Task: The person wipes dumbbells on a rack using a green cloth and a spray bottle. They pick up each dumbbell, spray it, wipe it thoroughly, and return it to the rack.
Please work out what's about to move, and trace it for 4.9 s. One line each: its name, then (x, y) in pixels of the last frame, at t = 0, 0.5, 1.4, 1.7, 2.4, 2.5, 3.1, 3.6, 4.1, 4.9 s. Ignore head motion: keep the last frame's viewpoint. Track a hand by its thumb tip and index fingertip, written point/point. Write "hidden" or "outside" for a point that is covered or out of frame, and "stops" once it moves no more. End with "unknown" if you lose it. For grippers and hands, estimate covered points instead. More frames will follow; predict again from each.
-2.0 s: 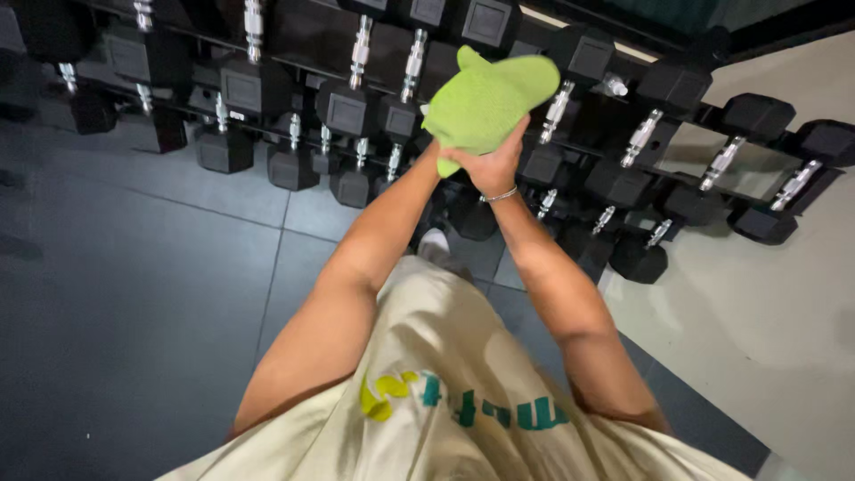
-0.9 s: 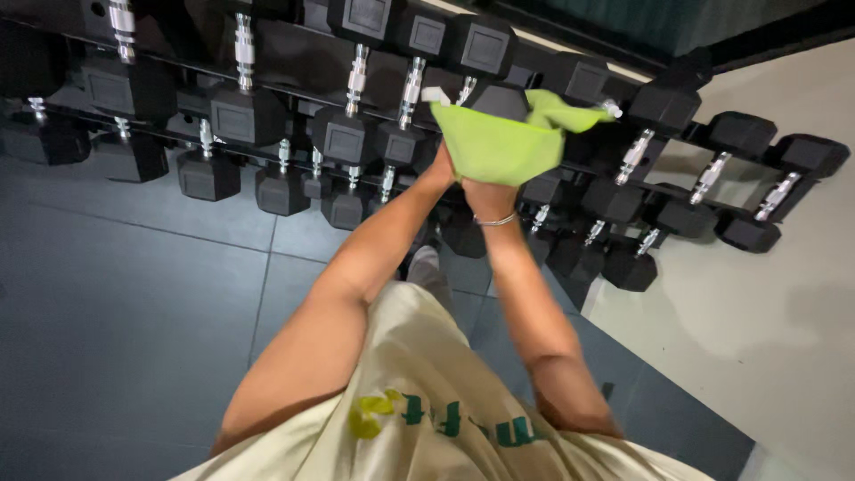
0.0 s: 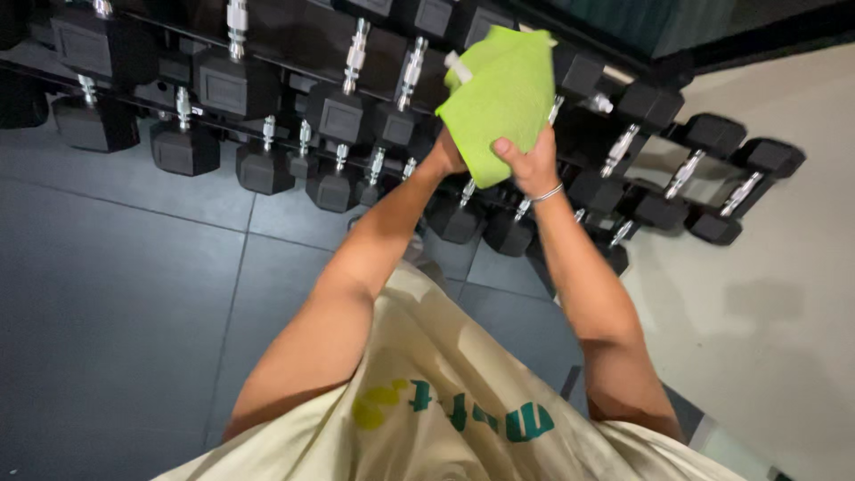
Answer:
green cloth: (500, 102) (464, 118) (472, 105) (470, 135) (451, 150) (449, 154) (483, 160) (480, 138) (548, 132) (598, 366)
black hex dumbbell: (484, 118) (470, 119) (462, 159) (454, 184) (458, 185) (456, 193) (513, 141) (504, 115) (517, 110) (517, 110)
left hand: (500, 142)/(500, 108) (467, 158)/(474, 136) (464, 159)/(468, 131) (461, 159)/(450, 135) (417, 135)/(425, 126) (427, 134)/(433, 126) (473, 142)/(479, 137) (470, 147)/(471, 144) (510, 151)/(506, 133) (543, 366)/(553, 360)
right hand: (498, 143)/(503, 98) (449, 140)/(471, 107) (444, 144)/(445, 123) (448, 160)/(443, 144) (432, 166)/(430, 152) (430, 170)/(429, 157) (492, 124)/(492, 120) (485, 106)/(483, 101) (554, 137)/(560, 119) (557, 340)/(575, 333)

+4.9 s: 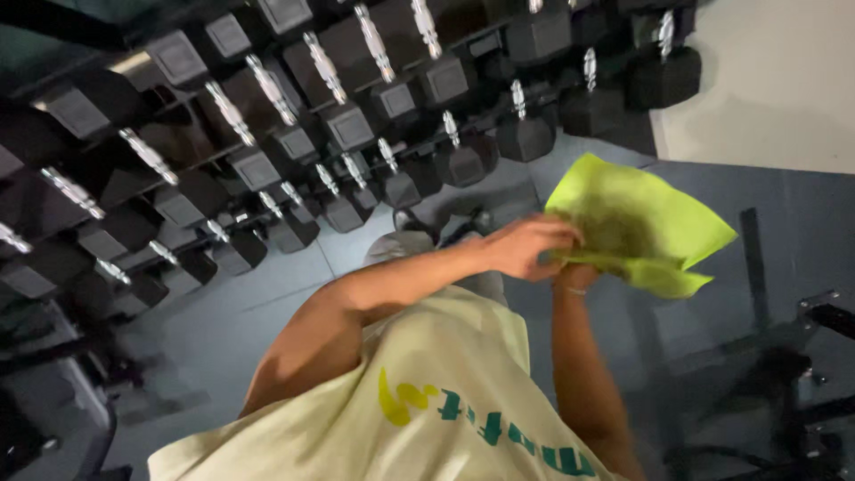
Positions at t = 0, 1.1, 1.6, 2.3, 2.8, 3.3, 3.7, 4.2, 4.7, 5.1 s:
green cloth: (636, 224) (445, 196) (502, 132) (445, 24) (416, 65) stops
small clear spray bottle: outside outside outside outside outside outside (356, 118) (397, 76) outside outside
black hex dumbbell: hidden hidden (382, 166) (324, 110) (312, 104) (324, 102) (337, 82) (346, 86) (336, 133) (333, 132)
left hand: (559, 264)/(565, 251) (372, 177)/(369, 188) (401, 179)/(400, 161) (348, 99)/(334, 93) (337, 90)/(322, 89) (341, 93)/(336, 87) (353, 80)/(335, 64) (359, 87)/(346, 70) (354, 107)/(350, 97) (350, 101)/(348, 100)
right hand: (575, 223)/(597, 203) (441, 202)/(440, 192) (493, 131)/(489, 116) (423, 55)/(414, 52) outside outside (331, 58)/(351, 115) (367, 14)/(388, 72) outside (445, 28)/(455, 29)

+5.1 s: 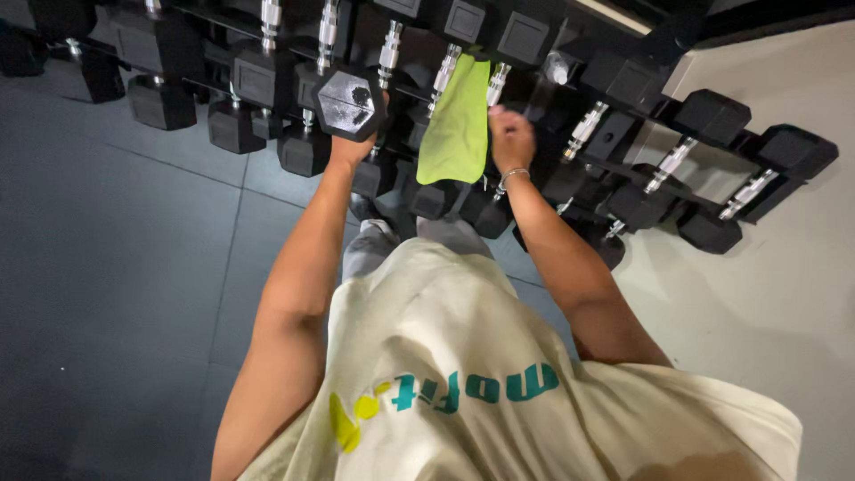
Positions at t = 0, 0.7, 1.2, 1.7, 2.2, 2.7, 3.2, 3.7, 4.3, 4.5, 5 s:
green cloth: (457, 126) (294, 113) (325, 163) (261, 148) (348, 139) (321, 118) (341, 118) (375, 107) (293, 147) (311, 155) (264, 150)
black hex dumbbell: (350, 112) (366, 114) (378, 115) (388, 106) (387, 88) (371, 126) (362, 96) (393, 85) (375, 99) (372, 104) (279, 103)
left hand: (385, 103)/(384, 99) (375, 93)/(389, 63) (387, 101)/(396, 72) (400, 80)/(388, 46) (398, 86)/(400, 59) (365, 84)/(383, 62) (367, 80)/(384, 57) (391, 88)/(393, 59) (380, 95)/(379, 62) (375, 99)/(381, 69) (305, 84)/(306, 42)
right hand: (497, 111)/(502, 116) (309, 223)/(315, 204) (308, 128)/(337, 105) (319, 163)/(293, 120) (323, 141)/(346, 103) (331, 153)/(345, 87) (348, 132)/(356, 66) (376, 108)/(370, 76) (328, 147)/(296, 122) (325, 157)/(321, 125) (296, 154)/(310, 114)

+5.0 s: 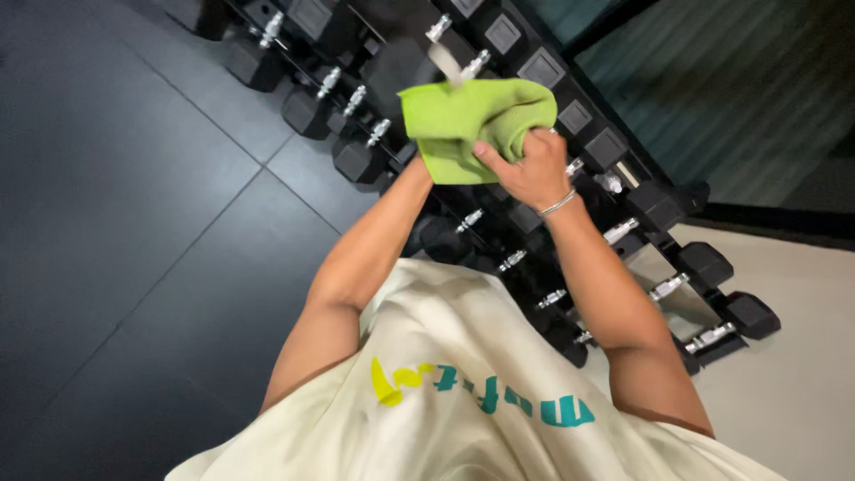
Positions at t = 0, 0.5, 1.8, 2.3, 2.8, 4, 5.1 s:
green cloth: (474, 127) (295, 69) outside outside outside outside (378, 40)
black hex dumbbell: (438, 107) (286, 25) outside outside outside outside (403, 35)
left hand: (472, 102)/(485, 76) outside outside outside outside outside (324, 1)/(328, 40)
right hand: (475, 144)/(497, 121) (288, 60)/outside outside outside outside outside (400, 17)/(404, 25)

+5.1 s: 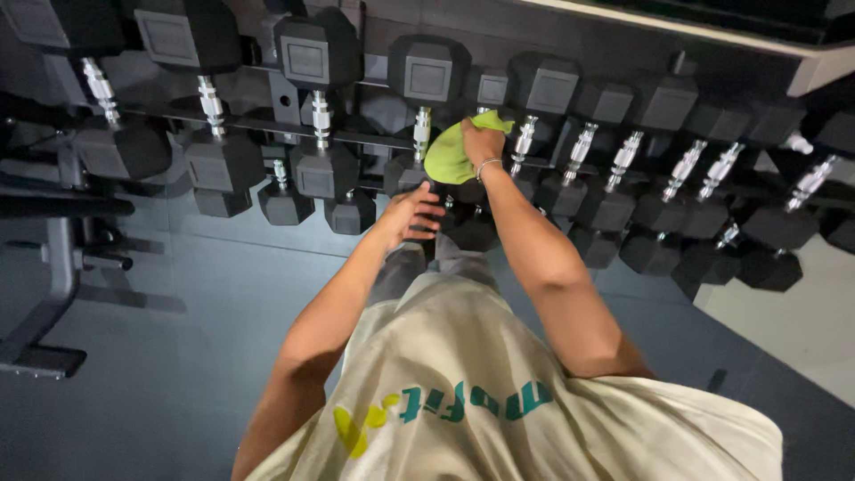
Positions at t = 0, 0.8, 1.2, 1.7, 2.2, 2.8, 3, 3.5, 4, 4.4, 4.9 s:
green cloth: (457, 150) (547, 229) (508, 266) (459, 279) (452, 302) (610, 237) (609, 231) (654, 230) (643, 220) (644, 215) (644, 223)
small clear spray bottle: (795, 142) (795, 142) (795, 142) (795, 142) (795, 142) (795, 142) (795, 142) (769, 129) (835, 219) (773, 233) (816, 145)
black hex dumbbell: hidden hidden hidden hidden (478, 244) (667, 211) (643, 197) (644, 193) (641, 181) (655, 174) (640, 183)
left hand: (426, 182)/(436, 198) (549, 225)/(549, 206) (519, 248)/(504, 255) (460, 251)/(446, 266) (465, 281)/(462, 275) (632, 226)/(640, 188) (631, 210)/(629, 184) (664, 211)/(660, 193) (656, 206)/(641, 188) (663, 201)/(638, 183) (654, 211)/(639, 193)
right hand: (465, 118)/(470, 119) (533, 225)/(544, 207) (552, 262)/(549, 262) (451, 204)/(455, 197) (467, 229)/(473, 236) (645, 218)/(654, 209) (638, 210)/(642, 203) (755, 132)/(789, 124) outside/(822, 203) (793, 187)/(757, 228) (835, 129)/(821, 128)

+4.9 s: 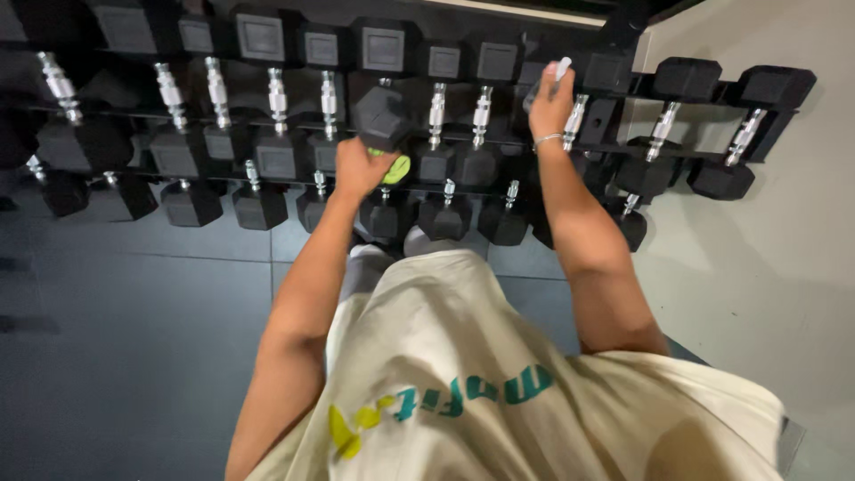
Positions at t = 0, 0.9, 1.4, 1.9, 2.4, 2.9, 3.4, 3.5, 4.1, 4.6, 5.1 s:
green cloth: (394, 168) (387, 170) (401, 166) (469, 186) (349, 126) (352, 172) (352, 137) (376, 122) (357, 180) (379, 192) (372, 164)
small clear spray bottle: (548, 84) (528, 82) stops
black hex dumbbell: (378, 128) (377, 125) (386, 119) (385, 128) (387, 142) (374, 156) (375, 157) (375, 157) (376, 158) (385, 160) (384, 160)
left hand: (397, 155)/(383, 139) (392, 145)/(378, 138) (394, 146)/(379, 135) (393, 150)/(368, 127) (407, 141)/(393, 119) (384, 122)/(381, 97) (369, 116)/(360, 96) (373, 117)/(364, 96) (386, 127)/(401, 107) (396, 133)/(413, 114) (389, 129)/(404, 111)
right hand: (549, 64)/(548, 68) (390, 176)/(395, 160) (434, 170)/(442, 154) (476, 145)/(477, 144) (375, 181)/(371, 175) (367, 171)/(374, 137) (394, 71)/(400, 69) (431, 74)/(438, 77) (330, 166)/(349, 137) (357, 182)/(357, 154) (360, 120)/(359, 127)

